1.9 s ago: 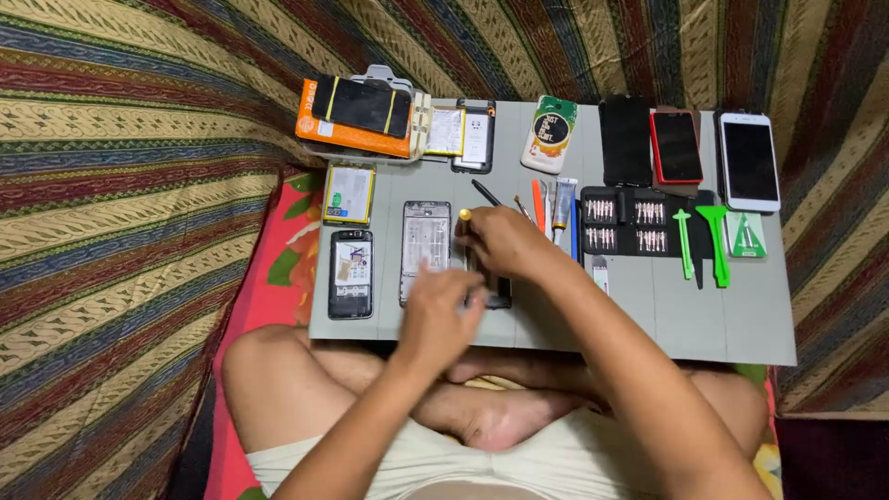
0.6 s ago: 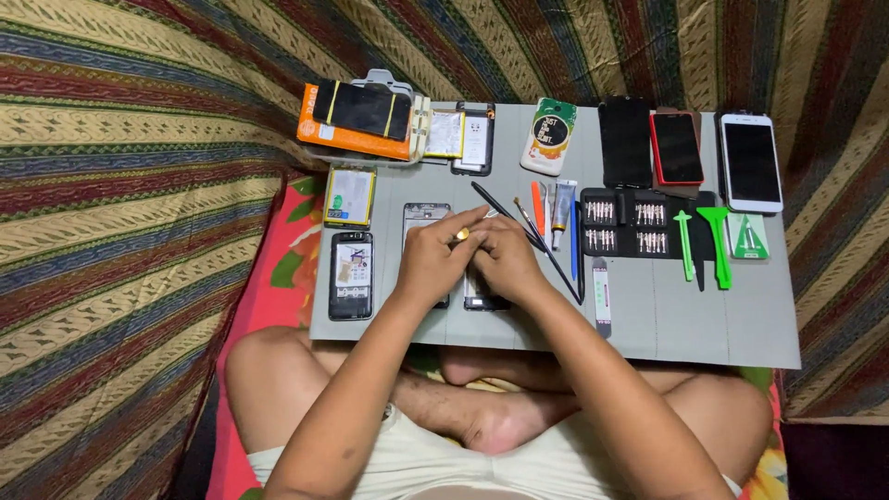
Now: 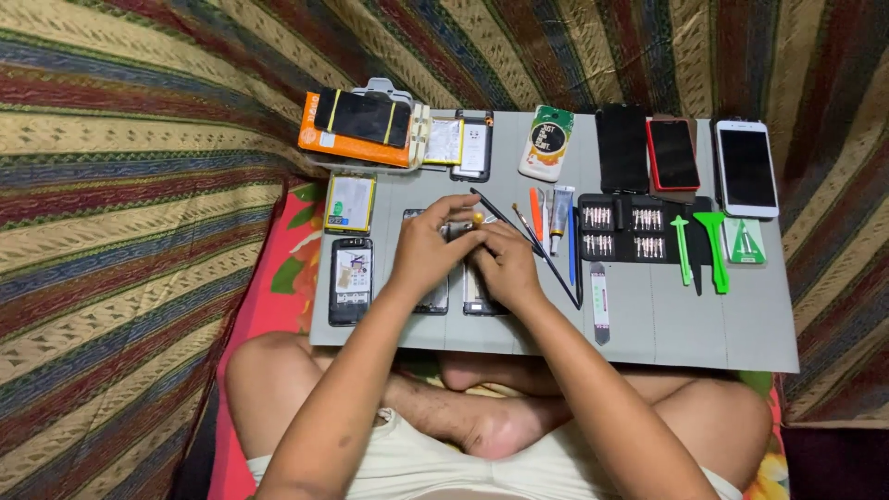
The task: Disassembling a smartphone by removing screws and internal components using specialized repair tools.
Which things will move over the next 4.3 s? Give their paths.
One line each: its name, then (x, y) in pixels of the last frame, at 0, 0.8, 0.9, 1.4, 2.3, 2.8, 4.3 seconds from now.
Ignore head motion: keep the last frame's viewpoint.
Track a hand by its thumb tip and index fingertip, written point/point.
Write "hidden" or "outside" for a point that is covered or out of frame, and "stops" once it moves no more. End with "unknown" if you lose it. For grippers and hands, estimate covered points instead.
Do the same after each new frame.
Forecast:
gold precision screwdriver: (476, 222) (481, 227) (483, 229) (495, 243) (514, 246) (550, 264) (446, 230)
left hand: (486, 241)/(480, 201) (458, 260)/(455, 256) (462, 264)/(456, 259) (462, 260)/(456, 257) (458, 256)/(460, 254) (399, 247)/(398, 239) (411, 277)/(409, 267)
right hand: (473, 246)/(466, 242) (467, 235)/(468, 232) (467, 237)/(469, 229) (476, 255)/(477, 233) (490, 249)/(501, 235) (528, 261)/(539, 255) (433, 235)/(435, 230)

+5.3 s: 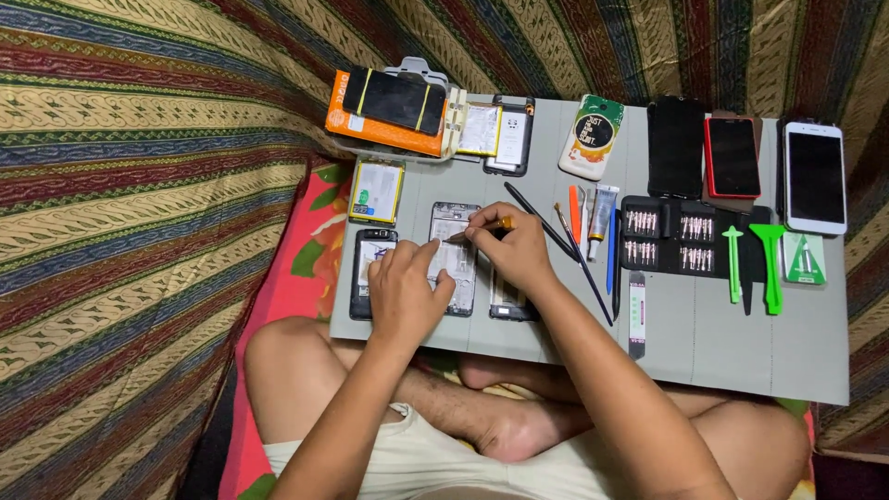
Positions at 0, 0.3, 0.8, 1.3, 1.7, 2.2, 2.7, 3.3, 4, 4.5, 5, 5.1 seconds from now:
gold precision screwdriver: (483, 229) (484, 229) (484, 229) (503, 224) (599, 260) (600, 263) (575, 240) (564, 236) (548, 228) (553, 230) (543, 225) (550, 223)
black phone inner frame with battery opening: (510, 287) (510, 287) (510, 287) (510, 287) (510, 287) (523, 267) (521, 271) (522, 274) (540, 316) stops
left hand: (441, 273)/(435, 245) (438, 273)/(432, 243) (443, 273)/(444, 241) (441, 274)/(442, 239) (444, 275)/(443, 240) (549, 330)/(547, 283) (547, 343)/(543, 298) (549, 348)/(541, 304) (537, 298)/(537, 252) (571, 235)/(555, 217) (566, 229)/(546, 224) (570, 235)/(550, 224)
right hand: (474, 233)/(473, 229) (475, 234)/(475, 229) (475, 235)/(473, 229) (490, 225)/(490, 219) (591, 249)/(590, 247) (574, 256)/(578, 249) (560, 238)/(558, 238) (547, 244)/(552, 243) (541, 244)/(539, 242) (546, 248)/(552, 248) (540, 243)/(545, 240) (546, 243)/(545, 243)

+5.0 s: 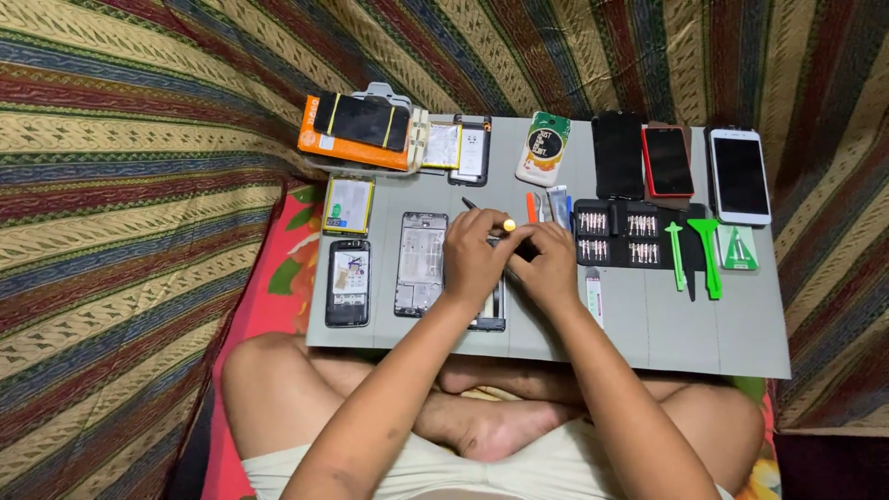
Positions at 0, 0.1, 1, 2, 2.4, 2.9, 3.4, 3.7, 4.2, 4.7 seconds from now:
gold precision screwdriver: (507, 228) (513, 225) (538, 223) (549, 250) (552, 257) (540, 254) (537, 255) (538, 253) (537, 244) (520, 224)
left hand: (527, 230)/(509, 225) (531, 234)/(512, 225) (499, 253)/(500, 246) (435, 238)/(439, 236) (430, 241)/(431, 237) (505, 304)/(506, 275) stops
right hand: (506, 245)/(510, 241) (512, 245)/(510, 245) (521, 233)/(514, 235) (532, 255)/(523, 255) (528, 255)/(527, 250) (522, 250)/(522, 246) (517, 251)/(518, 245) (519, 249)/(519, 248) (517, 242)/(520, 245) (512, 238)/(515, 234)

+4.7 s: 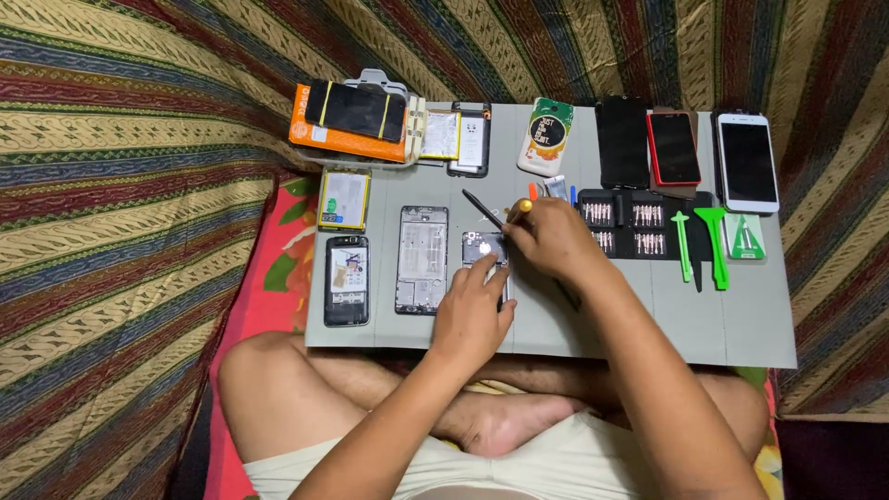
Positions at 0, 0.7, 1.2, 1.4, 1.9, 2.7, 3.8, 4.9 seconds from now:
gold precision screwdriver: (520, 214) (525, 206) (516, 203) (520, 205) (523, 201) (526, 206) (532, 220) (547, 258)
left hand: (509, 301)/(503, 269) (513, 221)/(525, 186) (522, 214)/(521, 189) (522, 215)/(529, 194) (524, 211)/(524, 189) (509, 224)/(497, 211) (482, 251)/(475, 242) (435, 223)/(435, 222)
right hand: (512, 229)/(514, 225) (513, 225)/(511, 225) (513, 223)/(510, 219) (521, 230)/(510, 210) (514, 222)/(516, 208) (509, 222)/(511, 219) (521, 221)/(519, 210) (524, 254)/(529, 246)

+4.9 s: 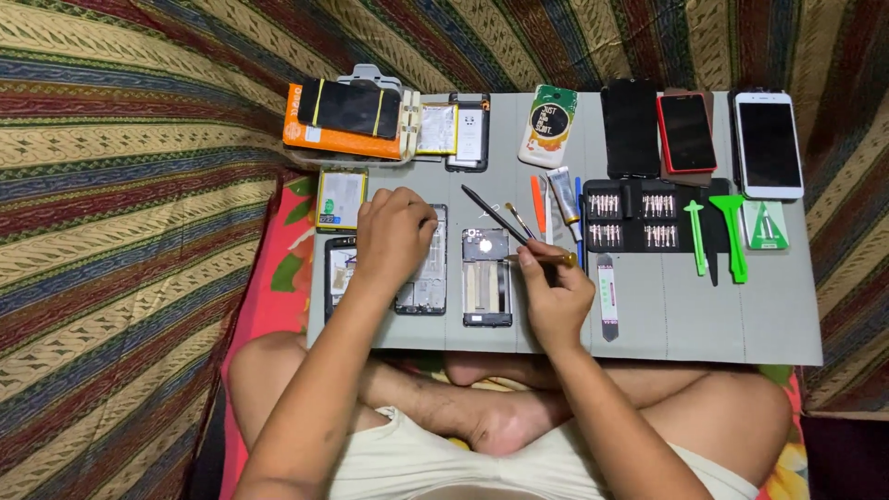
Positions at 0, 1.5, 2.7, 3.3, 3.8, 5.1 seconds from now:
gold precision screwdriver: (546, 258) (545, 261) (520, 223) (516, 226) (501, 224) (479, 212)
left hand: (431, 222)/(431, 222) (434, 223)/(433, 220) (509, 334)/(497, 288) (512, 335)/(500, 290) (510, 337)/(500, 293) (482, 228)/(478, 193)
right hand: (521, 255)/(527, 245) (525, 257)/(529, 250) (501, 218)/(500, 221) (496, 222)/(496, 227) (484, 229)/(490, 235) (486, 240)/(483, 224)

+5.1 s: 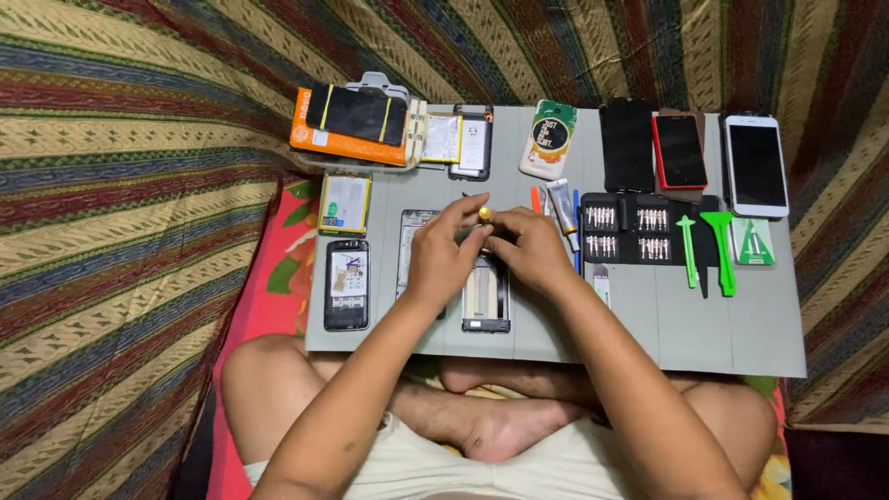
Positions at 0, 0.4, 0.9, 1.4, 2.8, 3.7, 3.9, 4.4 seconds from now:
gold precision screwdriver: (483, 217) (495, 209) (497, 216) (505, 227) (483, 217) (458, 218) stops
left hand: (487, 232)/(485, 198) (492, 225)/(497, 201) (507, 238)/(501, 213) (499, 238)/(509, 222) (424, 265)/(419, 257) (412, 254)/(422, 240) stops
right hand: (489, 245)/(487, 229) (490, 237)/(486, 234) (496, 234)/(495, 234) (493, 240)/(495, 244) (467, 221)/(478, 216) (450, 220)/(455, 217) stops

